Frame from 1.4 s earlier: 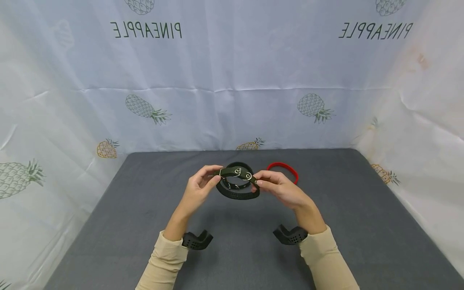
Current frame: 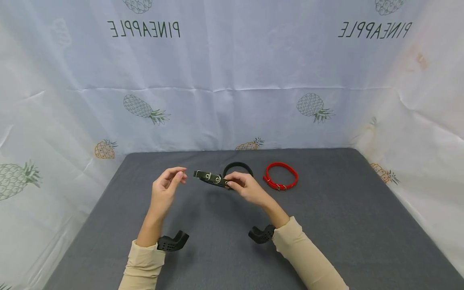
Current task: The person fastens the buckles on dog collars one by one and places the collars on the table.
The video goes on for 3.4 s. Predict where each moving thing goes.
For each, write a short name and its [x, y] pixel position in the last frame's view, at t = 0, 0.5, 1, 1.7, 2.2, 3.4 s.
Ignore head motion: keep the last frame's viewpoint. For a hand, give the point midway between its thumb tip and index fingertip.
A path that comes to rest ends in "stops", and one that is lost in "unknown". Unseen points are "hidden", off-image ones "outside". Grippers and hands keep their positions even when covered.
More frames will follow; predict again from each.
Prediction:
dark green dog collar: [213, 179] [207, 177] [200, 176] [198, 177] [198, 178] [193, 177]
left hand: [181, 173] [173, 171] [168, 170] [166, 170] stops
right hand: [225, 185] [215, 183] [205, 184] [199, 184] [197, 186] [195, 188]

